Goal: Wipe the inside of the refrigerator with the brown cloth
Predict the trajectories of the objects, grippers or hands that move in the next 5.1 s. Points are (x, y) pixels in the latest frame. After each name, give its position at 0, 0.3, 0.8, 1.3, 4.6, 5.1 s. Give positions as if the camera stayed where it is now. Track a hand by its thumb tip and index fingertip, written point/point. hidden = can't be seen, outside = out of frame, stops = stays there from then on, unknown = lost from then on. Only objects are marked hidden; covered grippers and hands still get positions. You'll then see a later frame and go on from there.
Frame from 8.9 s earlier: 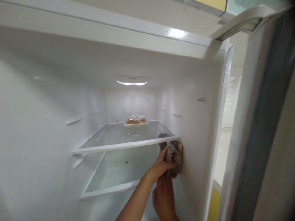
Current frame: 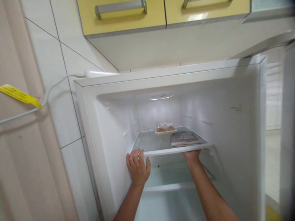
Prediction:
brown patterned cloth: (185, 139) (170, 161) (224, 169) (185, 139) (191, 135) (181, 125)
left hand: (146, 159)/(143, 152) (141, 162)/(142, 152) (141, 164)/(143, 152) (142, 163)/(142, 153) (200, 136)/(198, 137) (194, 130)/(191, 127)
right hand: (196, 136)/(187, 135) (180, 156)/(173, 150) (250, 179)/(241, 165) (178, 140)/(180, 142) (210, 160)/(208, 141) (208, 160)/(205, 142)

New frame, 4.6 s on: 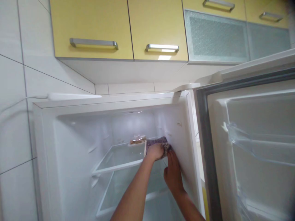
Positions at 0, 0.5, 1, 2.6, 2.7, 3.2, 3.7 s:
brown patterned cloth: (158, 147) (154, 138) (157, 140) (116, 148) (118, 147) (118, 145) (113, 162)
left hand: (164, 148)/(164, 149) (164, 141)/(162, 139) (165, 146)/(162, 143) (127, 146)/(124, 148) (125, 146)/(124, 148) (124, 147)/(126, 148) (121, 176)/(120, 161)
right hand: (171, 168)/(168, 152) (170, 169)/(167, 153) (169, 167)/(166, 152) (167, 163)/(165, 153) stops

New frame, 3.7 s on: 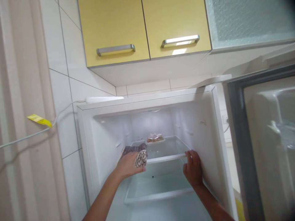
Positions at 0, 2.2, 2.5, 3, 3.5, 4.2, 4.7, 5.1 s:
brown patterned cloth: (136, 156) hidden (116, 155) (119, 130) (127, 122) (115, 130) (110, 138) (121, 131)

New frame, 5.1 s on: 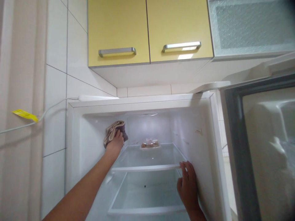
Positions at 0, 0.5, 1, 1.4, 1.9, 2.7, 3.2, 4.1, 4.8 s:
brown patterned cloth: (115, 133) (129, 129) (159, 123) (155, 124) (135, 132) (157, 129) (157, 128) (134, 135) (156, 125)
left hand: (120, 142)/(123, 139) (133, 129)/(131, 125) (162, 128)/(162, 123) (156, 129)/(160, 126) (142, 135)/(135, 129) (159, 136)/(163, 135) (159, 135)/(162, 131) (147, 129)/(138, 129) (160, 127)/(161, 126)

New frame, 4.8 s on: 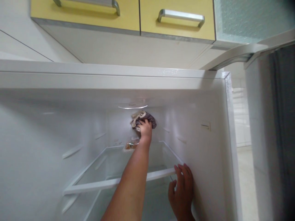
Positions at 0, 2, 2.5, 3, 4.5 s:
brown patterned cloth: (143, 122) hidden (166, 130) (174, 139) hidden
left hand: (149, 124)/(149, 123) (115, 171)/(116, 161) (98, 188)/(100, 176) (97, 187)/(98, 176) (97, 187)/(95, 178)

